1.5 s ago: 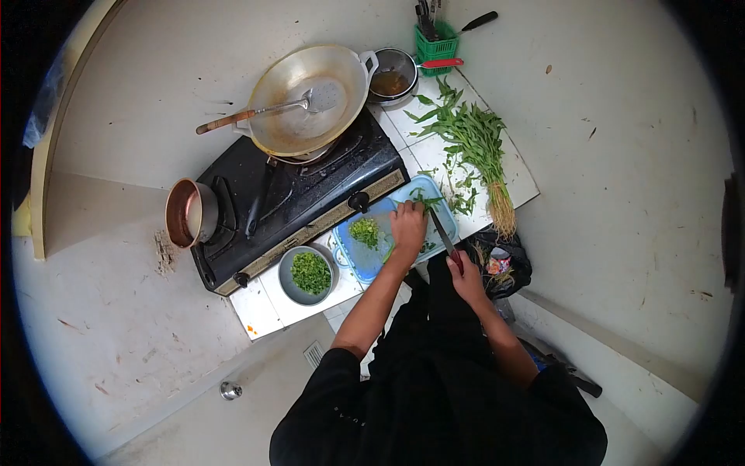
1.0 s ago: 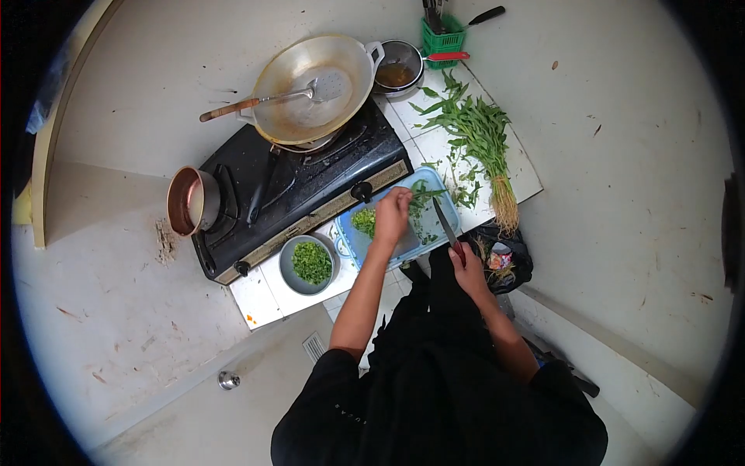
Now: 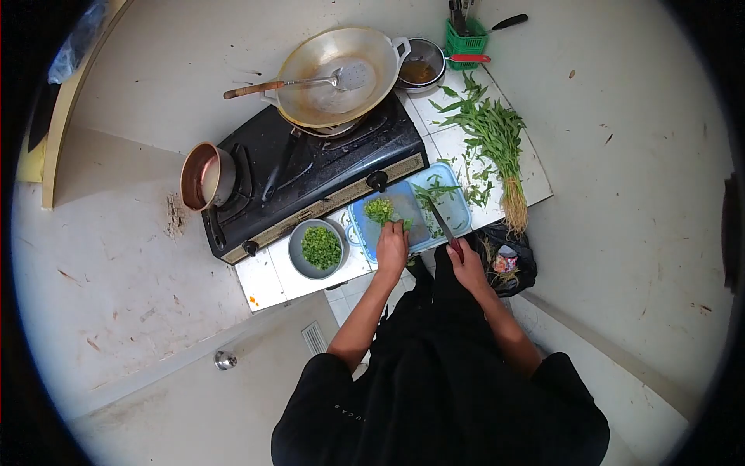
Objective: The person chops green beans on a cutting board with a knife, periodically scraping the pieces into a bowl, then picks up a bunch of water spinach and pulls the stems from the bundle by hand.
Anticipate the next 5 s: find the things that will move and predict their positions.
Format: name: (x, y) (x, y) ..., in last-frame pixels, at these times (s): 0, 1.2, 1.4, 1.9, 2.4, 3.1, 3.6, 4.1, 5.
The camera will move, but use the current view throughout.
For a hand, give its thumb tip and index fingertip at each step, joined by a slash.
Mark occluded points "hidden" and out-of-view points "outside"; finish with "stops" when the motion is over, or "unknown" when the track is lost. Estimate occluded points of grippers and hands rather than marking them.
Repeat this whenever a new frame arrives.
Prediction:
kitchen knife with dark red handle: (446, 230) (424, 238) (425, 238) (438, 231) (440, 229) (438, 229) (432, 229) (432, 231) (438, 233)
left hand: (406, 230)/(401, 221) (405, 228)/(403, 224) (402, 227)/(402, 225) (402, 223)/(407, 216) (402, 215)/(409, 209) (406, 229)/(407, 223) (406, 235)/(407, 226) (404, 228)/(401, 222) (403, 213)/(406, 210)
right hand: (449, 245)/(454, 241) (436, 255)/(443, 250) (436, 255)/(444, 251) (446, 249)/(453, 248) (449, 248)/(454, 245) (446, 247)/(451, 240) (441, 249)/(446, 241) (442, 249)/(447, 245) (446, 250)/(453, 248)

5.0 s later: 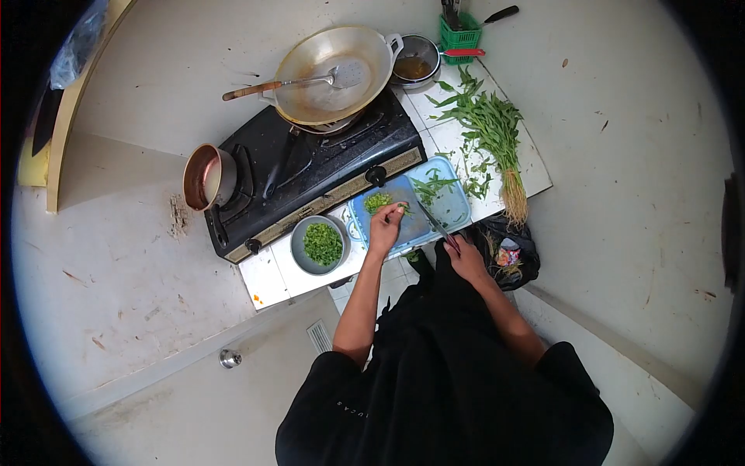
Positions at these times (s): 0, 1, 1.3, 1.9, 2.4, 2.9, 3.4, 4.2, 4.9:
kitchen knife with dark red handle: (438, 226) (431, 226) (428, 230) (425, 231) (422, 237) (418, 236) (412, 229) stops
small bunch of water spinach leaves: (402, 209) (388, 221) stops
left hand: (402, 207)/(406, 204) (401, 229)/(397, 227) (395, 226)/(394, 224) (399, 225)/(398, 220) (395, 225)/(394, 221) stops
right hand: (446, 243)/(453, 240) (441, 244)/(447, 239) (437, 248)/(444, 245) (433, 246)/(438, 240) (432, 251)/(440, 249) (429, 249)/(437, 244) (422, 245)/(429, 240) stops

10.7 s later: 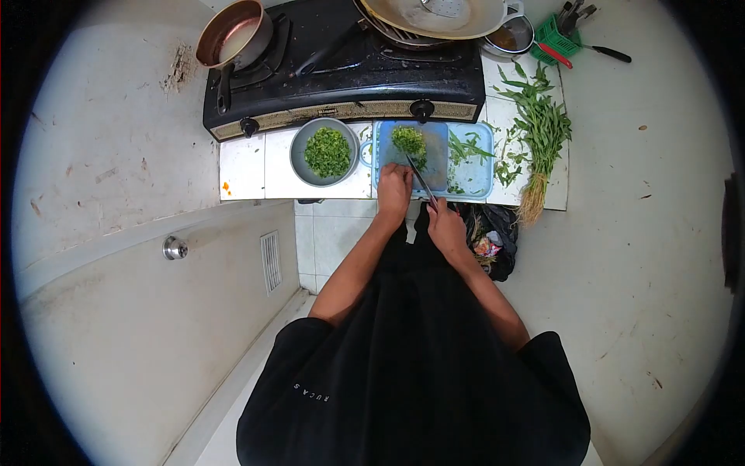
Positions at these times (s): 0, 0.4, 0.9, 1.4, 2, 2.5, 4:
kitchen knife with dark red handle: (424, 183) (422, 173) (419, 177) (432, 182) (431, 162) (485, 192) (506, 191)
left hand: (409, 171)/(408, 168) (408, 170)/(408, 169) (408, 169)/(408, 167) (398, 167)/(398, 164) (392, 165)/(390, 159) (461, 148)/(451, 150) (476, 152)/(469, 133)
right hand: (430, 206)/(438, 204) (426, 196)/(435, 194) (427, 203)/(436, 201) (445, 197)/(452, 196) (447, 175)/(453, 171) (483, 208)/(485, 208) (504, 208)/(506, 206)

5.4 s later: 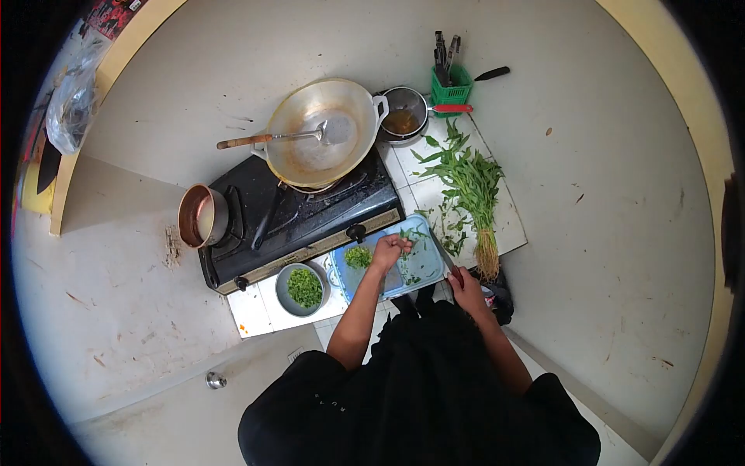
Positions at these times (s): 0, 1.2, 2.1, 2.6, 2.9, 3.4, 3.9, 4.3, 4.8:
kitchen knife with dark red handle: (449, 261) (449, 252) (420, 257) (417, 262) (411, 271) (401, 284) stops
small bunch of water spinach leaves: (409, 240) (404, 239) (372, 277) stops
left hand: (406, 236)/(410, 239) (403, 235)/(406, 234) (371, 287)/(366, 272) (374, 286)/(370, 277) (375, 282)/(371, 275) stops
right hand: (450, 273)/(455, 270) (451, 267)/(456, 266) (425, 273)/(431, 268) (423, 276)/(429, 273) (421, 284)/(427, 277) (415, 294)/(422, 289) (407, 297)/(415, 293) stops

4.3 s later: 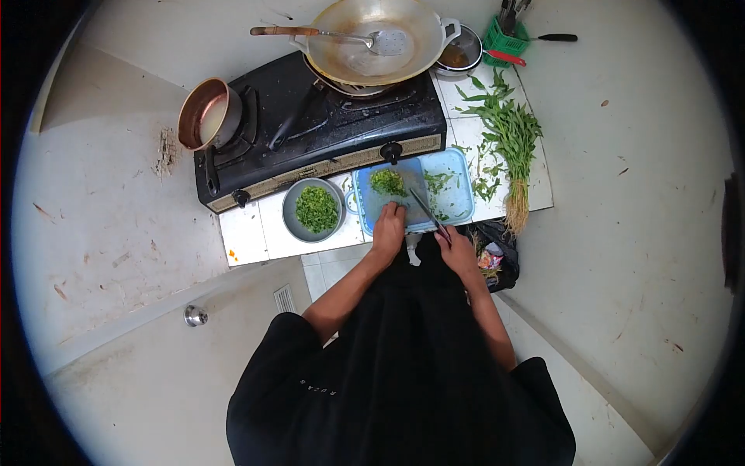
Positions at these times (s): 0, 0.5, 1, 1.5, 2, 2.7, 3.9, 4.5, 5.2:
kitchen knife with dark red handle: (431, 216) (432, 217) (439, 221) (438, 220) (433, 219) (407, 223) (410, 225) (408, 221) (405, 220)
small bunch of water spinach leaves: (397, 203) (396, 206) (397, 206) (393, 200) (392, 213) (382, 210) (384, 205) stops
left hand: (398, 216)/(402, 206) (402, 212)/(404, 207) (400, 209)/(401, 202) (396, 203)/(396, 200) (395, 201)/(401, 198) (379, 210)/(382, 206) (383, 205)/(381, 202) stops
right hand: (436, 235)/(443, 231) (438, 234)/(444, 229) (443, 236)/(451, 235) (442, 237)/(449, 235) (438, 237)/(446, 234) (416, 241)/(424, 236) (416, 243)/(424, 241) (416, 238)/(424, 234) (414, 237)/(422, 234)

